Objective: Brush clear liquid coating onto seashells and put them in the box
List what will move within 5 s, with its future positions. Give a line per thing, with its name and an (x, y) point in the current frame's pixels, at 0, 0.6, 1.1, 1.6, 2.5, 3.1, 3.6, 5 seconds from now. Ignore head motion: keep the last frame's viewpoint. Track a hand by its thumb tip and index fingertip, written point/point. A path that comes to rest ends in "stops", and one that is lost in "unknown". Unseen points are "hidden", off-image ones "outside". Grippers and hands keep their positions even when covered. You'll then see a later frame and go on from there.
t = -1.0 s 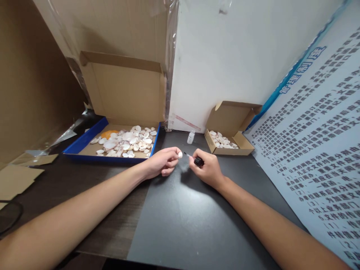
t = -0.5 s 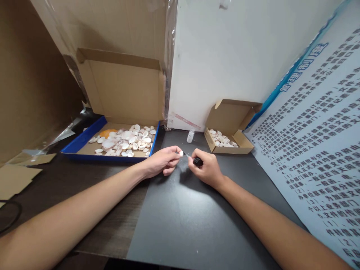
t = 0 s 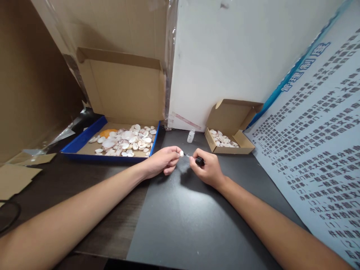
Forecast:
left hand: (180, 157)/(181, 156) (184, 157)/(181, 157) (186, 157)/(182, 158) stops

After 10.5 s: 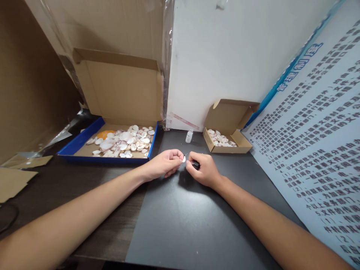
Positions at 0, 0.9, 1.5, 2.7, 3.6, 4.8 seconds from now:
small white seashell: (184, 159) (184, 158) (183, 151) stops
left hand: (184, 162)/(182, 161) (188, 161)/(183, 161) (187, 155)/(182, 155) (186, 158)/(183, 158) (187, 153)/(183, 155) (186, 155)/(183, 156)
right hand: (188, 162)/(194, 167) (187, 161)/(192, 168) (186, 159)/(186, 159) (189, 160)/(187, 162) (190, 159)/(187, 160) (193, 165)/(189, 166)

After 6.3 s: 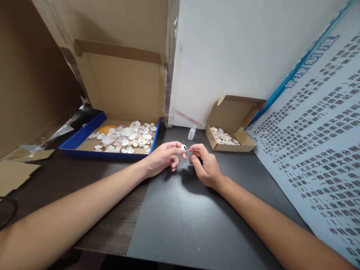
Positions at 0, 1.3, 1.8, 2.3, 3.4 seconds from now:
small white seashell: (183, 147) (184, 146) (184, 148) (176, 150) hidden
black-capped applicator brush: (198, 157) (199, 156) (199, 154) (197, 152) (213, 139)
left hand: (186, 150)/(184, 151) (188, 148)/(184, 149) (187, 151)/(183, 151) (180, 147)/(175, 151) (193, 138)/(194, 133)
right hand: (193, 157)/(190, 153) (192, 153)/(191, 155) (192, 154)/(193, 155) (192, 150)/(190, 153) (211, 137)/(209, 139)

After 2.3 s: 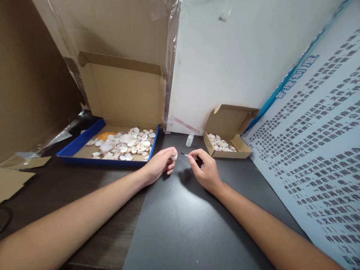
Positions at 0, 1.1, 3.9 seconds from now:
black-capped applicator brush: (196, 159) (211, 146) (213, 144)
small clear bottle: (190, 140) (193, 138) (198, 144)
left hand: (178, 154)/(174, 158) (192, 144)/(192, 139) (194, 148)/(194, 144)
right hand: (190, 157)/(189, 160) (209, 144)/(207, 145) (209, 142)/(210, 145)

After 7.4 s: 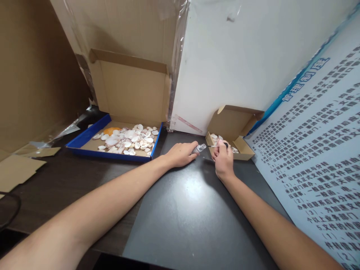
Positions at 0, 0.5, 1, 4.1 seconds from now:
small clear bottle: (199, 149) (201, 148) (201, 147) (190, 138)
left hand: (198, 154)/(196, 152) (199, 152)/(201, 148) (199, 152)/(198, 147) (192, 143)/(189, 141)

